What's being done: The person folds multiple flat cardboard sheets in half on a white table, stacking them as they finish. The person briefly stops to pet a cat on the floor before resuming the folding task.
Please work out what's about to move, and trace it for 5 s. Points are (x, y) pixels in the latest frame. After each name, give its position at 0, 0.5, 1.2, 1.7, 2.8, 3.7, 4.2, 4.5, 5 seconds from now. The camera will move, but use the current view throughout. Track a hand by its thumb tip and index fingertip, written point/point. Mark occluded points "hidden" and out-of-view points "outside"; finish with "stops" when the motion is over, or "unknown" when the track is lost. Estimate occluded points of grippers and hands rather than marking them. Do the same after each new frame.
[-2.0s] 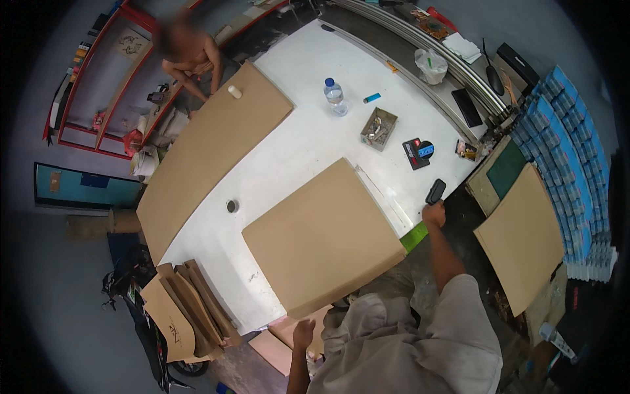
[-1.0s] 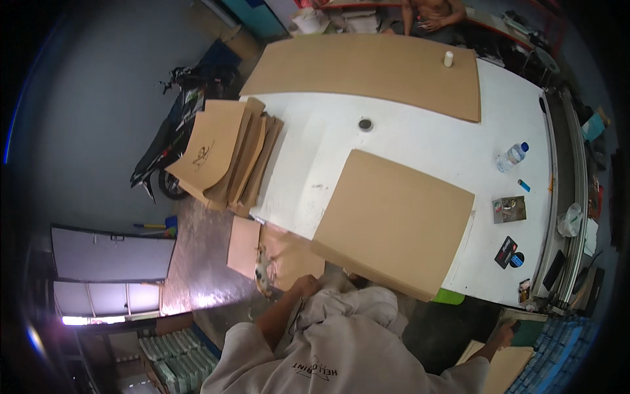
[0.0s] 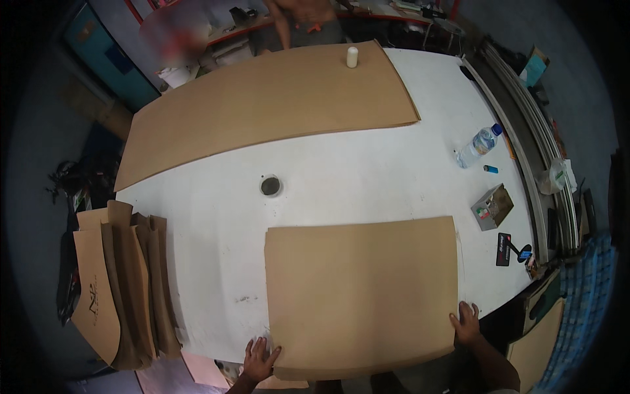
stack of flat brown cardboard sheets with logo: (364, 298) (365, 297) (383, 338) (361, 298) (366, 316) (362, 300) (365, 272) (360, 278) (351, 284)
left hand: (275, 363)/(280, 347) (268, 369)/(272, 354) (201, 353)/(198, 337) (254, 251)/(261, 251) (274, 325)/(273, 311) (212, 310)/(194, 286) (224, 287)/(216, 270) (202, 296)/(192, 271) (209, 288)/(220, 268)
right hand: (452, 323)/(449, 316) (457, 335)/(447, 331) (527, 298)/(521, 273) (436, 233)/(432, 234) (446, 291)/(443, 274) (496, 241)/(500, 222) (493, 247)/(497, 221) (495, 244)/(501, 221) (498, 236)/(500, 218)

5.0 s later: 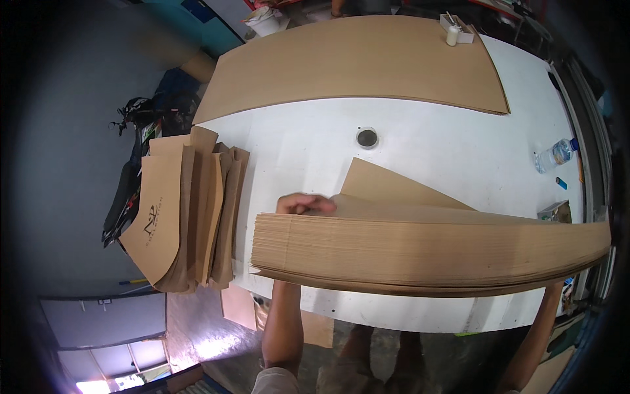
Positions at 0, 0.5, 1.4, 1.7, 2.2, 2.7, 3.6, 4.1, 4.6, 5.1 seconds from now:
stack of flat brown cardboard sheets with logo: (423, 248) (435, 231) (423, 261) (443, 293) (494, 308) (414, 314) (424, 233) (422, 245) (445, 212) (437, 233)
left hand: (304, 217)/(315, 200) (341, 233)/(328, 218) (358, 255)/(345, 248) (408, 281)/(383, 256) (429, 343)/(410, 333) (351, 318)/(342, 309) (357, 211)/(350, 207) (349, 225)/(341, 222) (286, 239)/(270, 222) (291, 235)/(280, 214)
right hand: (552, 250)/(557, 233) (568, 266)/(571, 256) (511, 257)/(510, 249) (526, 250)/(520, 244) (536, 285)/(537, 275) (504, 310)/(508, 300) (515, 222)/(510, 220) (507, 239)/(499, 237) (536, 235)/(537, 227) (513, 236)/(522, 222)

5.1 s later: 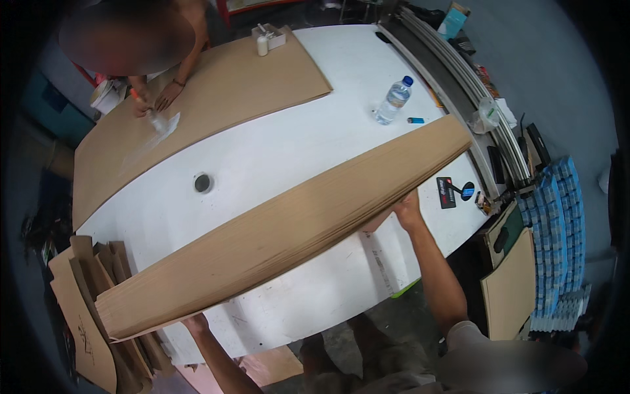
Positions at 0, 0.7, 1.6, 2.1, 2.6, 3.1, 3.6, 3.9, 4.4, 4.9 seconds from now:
stack of flat brown cardboard sheets with logo: (300, 234) (320, 236) (294, 232) (320, 279) (315, 288) (301, 275) (305, 290) (304, 295) (295, 261) (296, 251)
left hand: (186, 298)/(171, 283) (179, 284)/(164, 268) (201, 302)/(172, 292) (199, 309)/(187, 297) (194, 315)/(196, 310) (194, 319)/(198, 315) (206, 310)/(211, 303) (226, 287)/(222, 282) (231, 280)/(222, 273) (219, 303)/(214, 300)
right hand: (380, 197)/(384, 180) (376, 203)/(384, 165) (407, 201)/(415, 179) (414, 209)/(418, 192) (431, 221)/(425, 211) (437, 217)/(431, 217) (441, 215)/(429, 212) (432, 211)/(427, 202) (420, 197)/(421, 187) (415, 220)/(420, 202)

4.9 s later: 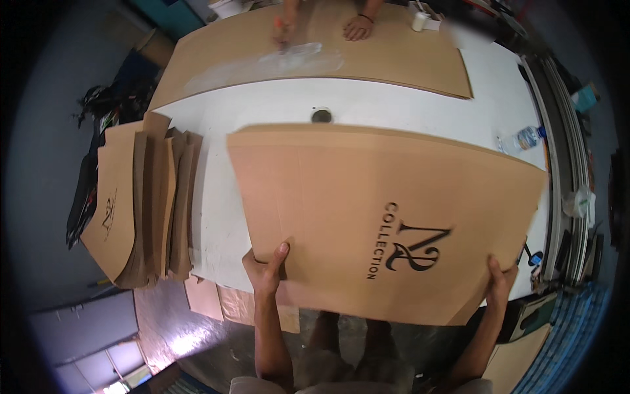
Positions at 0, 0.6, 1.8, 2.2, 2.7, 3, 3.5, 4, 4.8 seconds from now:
stack of flat brown cardboard sheets with logo: (389, 229) (374, 234) stops
left hand: (286, 242)/(277, 235) (294, 231)/(280, 238) (297, 227)/(285, 236) (279, 228)/(241, 219) (231, 205)/(211, 196) (324, 225)/(312, 222) (353, 184)/(345, 184) (312, 176)/(307, 176) (336, 133)/(323, 131)
right hand: (489, 257)/(498, 243) (440, 238)/(445, 234) (403, 282)/(427, 267) (393, 287)/(416, 273) (394, 281)/(416, 266) (398, 283)/(417, 271) (407, 295)/(425, 291) (319, 139)/(328, 120) (340, 145)/(345, 129)

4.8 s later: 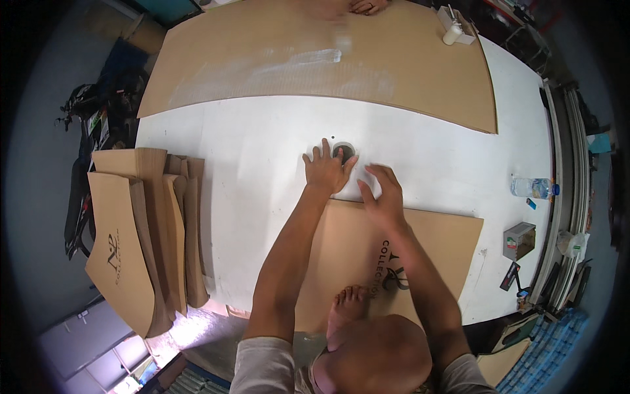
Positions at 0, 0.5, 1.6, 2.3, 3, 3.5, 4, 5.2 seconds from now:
left hand: (354, 160)/(338, 152) (358, 171)/(342, 155) (345, 213)/(331, 223) (382, 227)/(387, 216) (353, 219)/(345, 216) (353, 222)/(343, 215) (351, 221)/(332, 213) (336, 222)/(320, 205)
right hand: (361, 184)/(367, 164) (408, 299)/(412, 294) (436, 254)/(438, 257) (427, 235)/(432, 223) (448, 231)/(452, 223) (450, 232)/(452, 225) (449, 231)/(460, 226) (465, 234)/(478, 235)

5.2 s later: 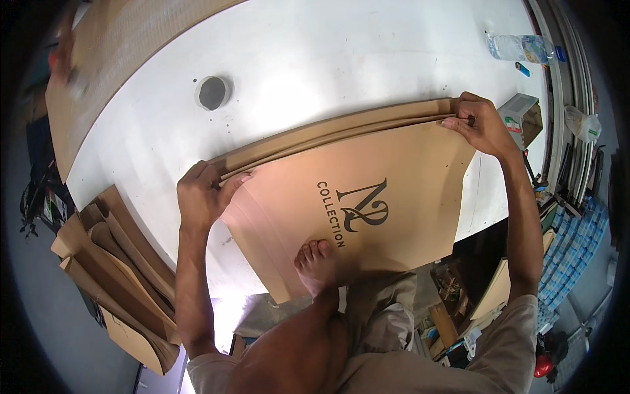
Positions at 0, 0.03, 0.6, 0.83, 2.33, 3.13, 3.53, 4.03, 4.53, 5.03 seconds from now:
left hand: (249, 175)/(225, 163) (249, 175)/(225, 163) (263, 169)/(247, 161) (263, 164)/(244, 165) (277, 165)/(249, 163) (266, 172)/(239, 162) (264, 176)/(240, 166) (267, 174)/(240, 171) (267, 176)/(239, 165) (266, 181)/(238, 179)
right hand: (443, 122)/(463, 120) (444, 122)/(465, 120) (428, 124)/(426, 109) (424, 122)/(422, 103) (409, 130)/(418, 106) (417, 131)/(432, 111) (420, 133)/(427, 111) (420, 132)/(419, 106) (420, 136)/(426, 116) (424, 143)/(428, 118)

